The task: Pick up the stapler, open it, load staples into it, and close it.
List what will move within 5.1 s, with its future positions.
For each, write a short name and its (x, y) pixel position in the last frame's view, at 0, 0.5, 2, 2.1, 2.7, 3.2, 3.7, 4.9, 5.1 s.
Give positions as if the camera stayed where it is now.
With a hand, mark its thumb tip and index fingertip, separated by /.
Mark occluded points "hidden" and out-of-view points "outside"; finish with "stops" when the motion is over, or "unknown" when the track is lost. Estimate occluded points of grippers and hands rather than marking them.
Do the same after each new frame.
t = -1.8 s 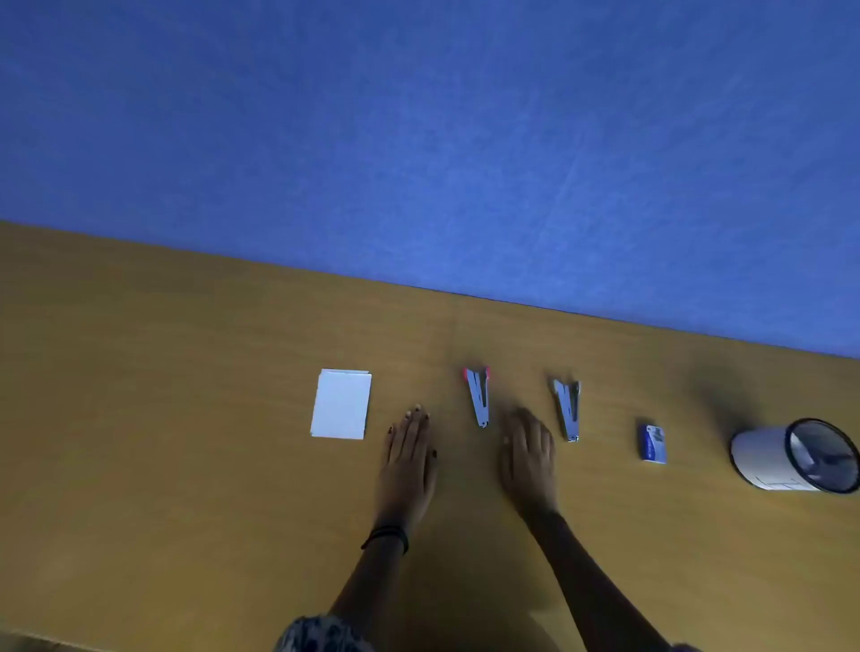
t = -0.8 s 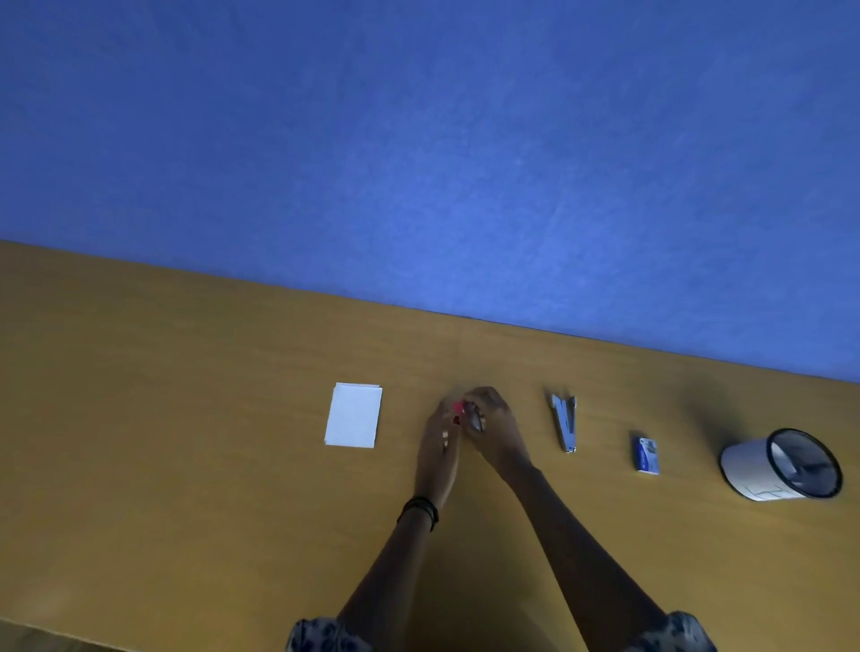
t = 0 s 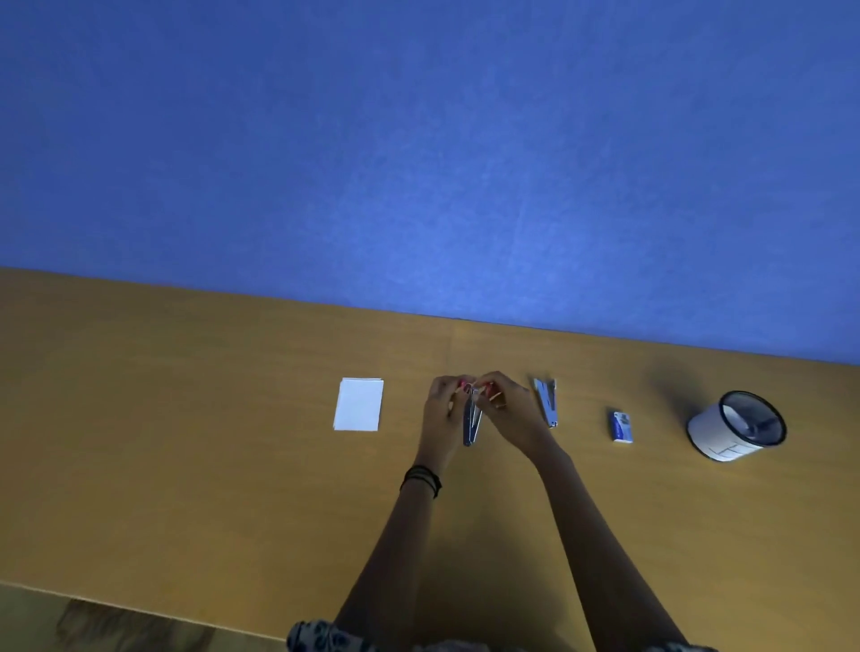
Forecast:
metal stapler with pink tips: (473, 413) (508, 401) (535, 415) (535, 415) (534, 406) (529, 404) (529, 407) (530, 380) (536, 409)
left hand: (460, 386)/(470, 381) (499, 380)/(501, 372) (525, 391)/(531, 386) (528, 392)/(532, 384) (527, 381)/(533, 383) (520, 376)/(531, 379) (520, 381)/(531, 389) (457, 375)/(475, 375) (495, 403)/(516, 415)
right hand: (475, 395)/(476, 388) (510, 390)/(506, 394) (536, 404)/(531, 409) (540, 406)/(534, 408) (542, 396)/(533, 401) (535, 392)/(530, 403) (533, 396)/(528, 407) (597, 380)/(588, 371) (602, 387)/(588, 376)

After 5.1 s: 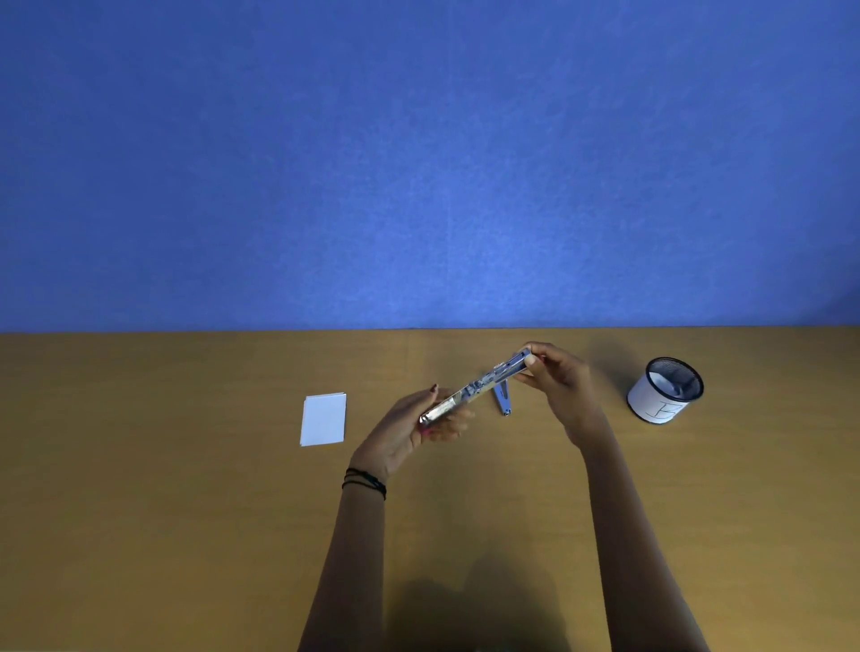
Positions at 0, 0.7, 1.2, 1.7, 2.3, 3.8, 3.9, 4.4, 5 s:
metal stapler with pink tips: (474, 389) (484, 432) (477, 415) (483, 407) (476, 410) (482, 416) (481, 416) (470, 412) (479, 414)
left hand: (438, 388)/(459, 397) (488, 402)/(507, 428) (475, 392)/(493, 408) (481, 391)/(496, 409) (474, 391)/(489, 412) (482, 394)/(496, 411) (479, 392)/(495, 408) (462, 384)/(486, 396) (490, 407)/(502, 405)
right hand: (527, 360)/(516, 353) (517, 377)/(505, 375) (501, 376)/(498, 365) (491, 355)/(472, 359) (479, 375)/(464, 360) (489, 386)/(486, 384) (489, 385)/(485, 384) (476, 418)/(476, 413) (508, 400)/(492, 395)

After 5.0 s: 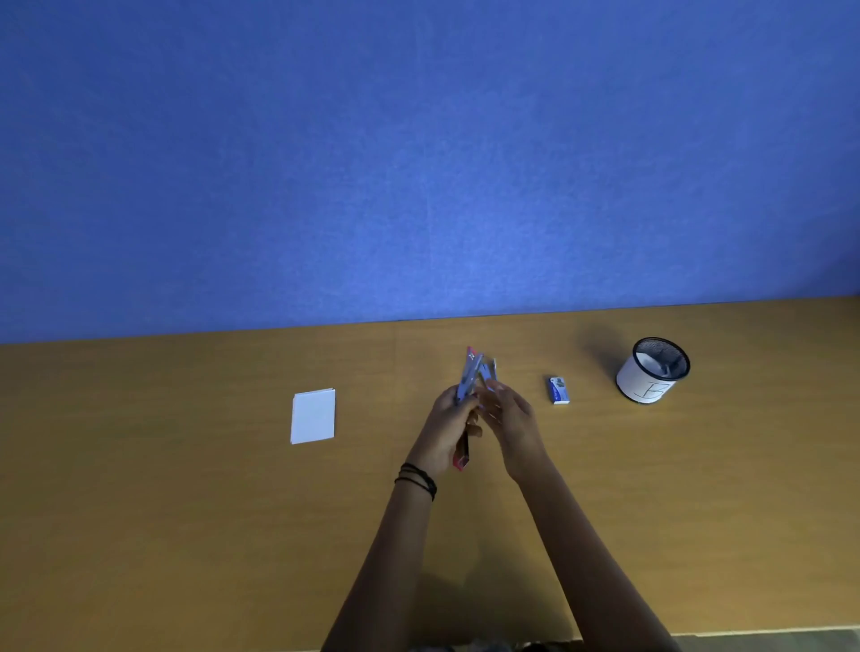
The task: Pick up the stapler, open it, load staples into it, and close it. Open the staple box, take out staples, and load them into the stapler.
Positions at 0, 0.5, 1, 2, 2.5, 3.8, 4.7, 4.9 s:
metal stapler with pink tips: (465, 403) (505, 394) (482, 401) (506, 401) (523, 405) (477, 457) stops
small blue staple box: (558, 390) (558, 390) (558, 390) (558, 390) (558, 390) (557, 390) (550, 408) (538, 411)
left hand: (475, 396)/(487, 393) (490, 406)/(494, 379) (479, 404)/(488, 393) (498, 401)/(504, 400) (513, 397)/(525, 393) (484, 446)/(486, 450) (466, 443)/(462, 432) (465, 440)/(456, 428)
right hand: (494, 388)/(478, 384) (500, 403)/(494, 404) (509, 400)/(493, 390) (679, 371)/(676, 365) (679, 358)/(670, 362) (560, 403)/(560, 381) (545, 420)/(543, 390) (533, 424)/(530, 388)

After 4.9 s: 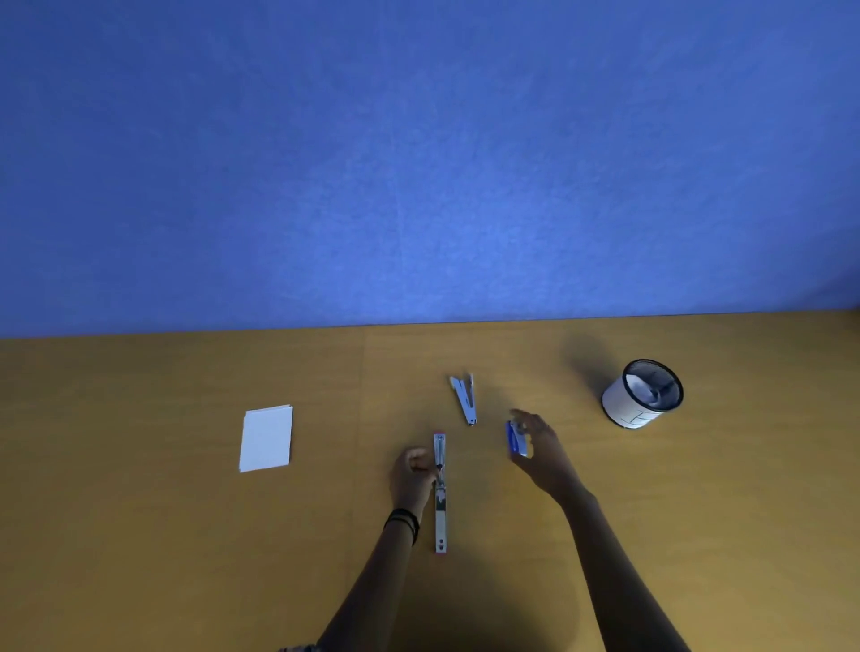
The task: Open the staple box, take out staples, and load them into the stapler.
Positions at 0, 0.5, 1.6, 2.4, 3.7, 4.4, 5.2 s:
metal stapler with pink tips: (441, 492) (443, 529) stops
small blue staple box: (517, 440) (455, 445) (459, 452) (476, 473) (469, 475) (466, 479) (469, 482)
left hand: (436, 471)/(426, 455) (440, 433)/(455, 425) (464, 454)/(476, 438) (474, 460)/(491, 451) (460, 462)/(479, 462) (460, 463)/(478, 456) (459, 470)/(477, 464)
right hand: (511, 455)/(509, 413) (449, 464)/(440, 426) (471, 483)/(465, 460) (490, 441)/(478, 431) (492, 449)/(480, 432) (483, 453)/(481, 453) (482, 456)/(483, 457)

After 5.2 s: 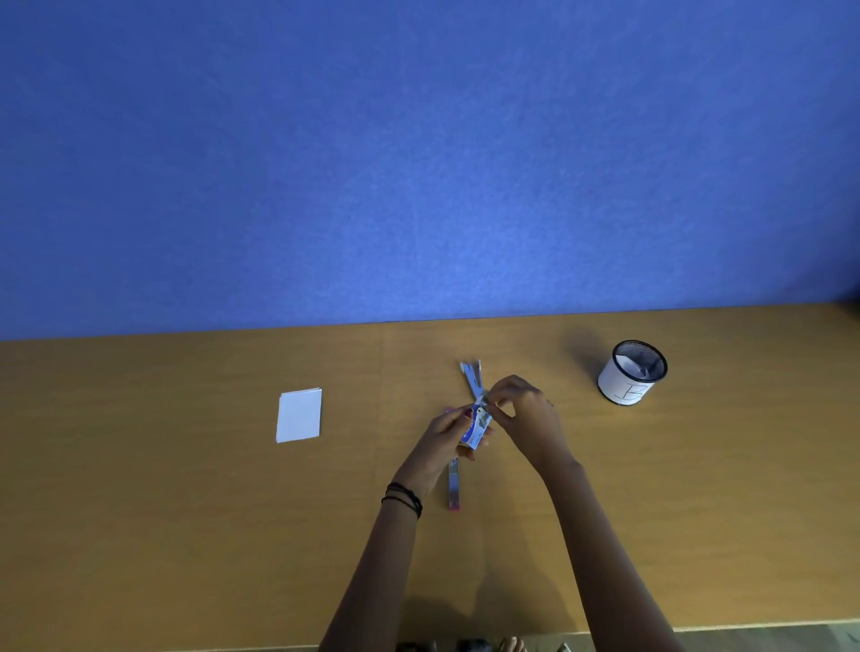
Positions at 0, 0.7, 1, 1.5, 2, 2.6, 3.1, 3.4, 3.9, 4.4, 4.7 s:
strip of staples: hidden hidden hidden hidden hidden hidden hidden (498, 390) (526, 381) (515, 393) (498, 402)
left hand: (467, 416)/(482, 416) (467, 416)/(483, 416) (467, 415)/(483, 415) (469, 417)/(488, 412) (472, 412)/(487, 411) (474, 414)/(493, 411) (473, 414)/(492, 411) (472, 415)/(491, 409) (479, 409)/(476, 386) stops
right hand: (486, 406)/(487, 407) (485, 405)/(484, 402) (486, 403)/(482, 399) (487, 394)/(482, 395) (492, 400)/(493, 400) (493, 401)/(492, 401) (496, 396)/(494, 400) (503, 390)/(503, 391) (529, 382)/(528, 369) (522, 397)/(508, 391) (507, 398)/(484, 394)

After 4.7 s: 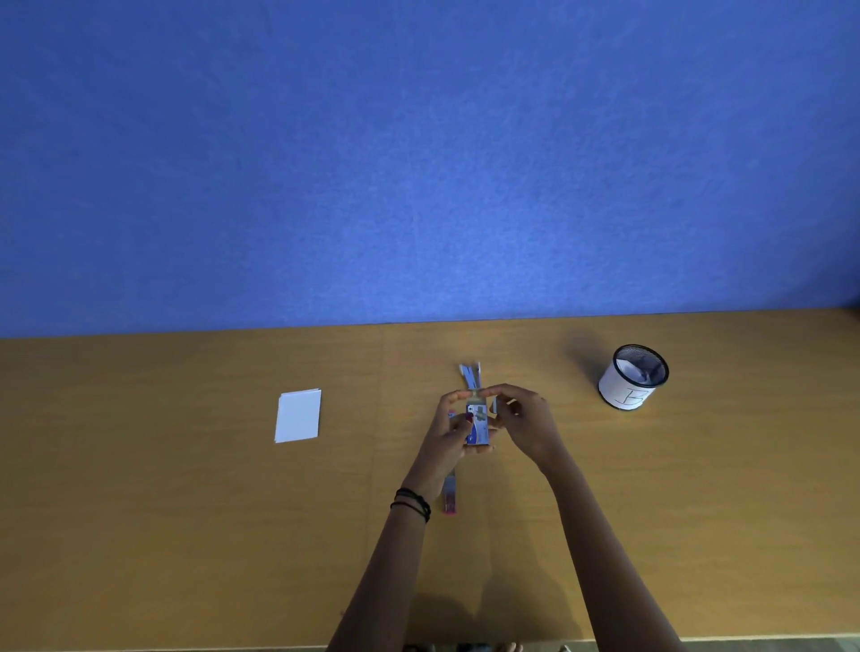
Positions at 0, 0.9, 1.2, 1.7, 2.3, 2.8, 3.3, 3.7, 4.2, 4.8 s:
small blue staple box: (477, 422) (472, 420) (460, 423) (470, 415) (495, 406) (518, 400) (527, 397) (530, 386) stops
strip of staples: (494, 406) (492, 406) (504, 401) (499, 397) hidden hidden hidden hidden (530, 406) (491, 447)
left hand: (472, 417)/(473, 396) (465, 410)/(471, 402) (452, 413)/(459, 404) (467, 403)/(468, 390) (488, 395)/(496, 380) (508, 388)/(507, 378) (487, 389)/(489, 383) (439, 428)/(434, 431) (441, 457)/(436, 456) (447, 443)/(454, 444)
right hand: (504, 402)/(481, 398) (501, 405)/(480, 403) (511, 402)/(496, 399) (501, 393)/(492, 396) (499, 387)/(500, 388) (521, 390)/(516, 388) (534, 385)/(532, 394) (536, 375)/(541, 383) (538, 410)/(531, 402) (495, 453)/(491, 449)

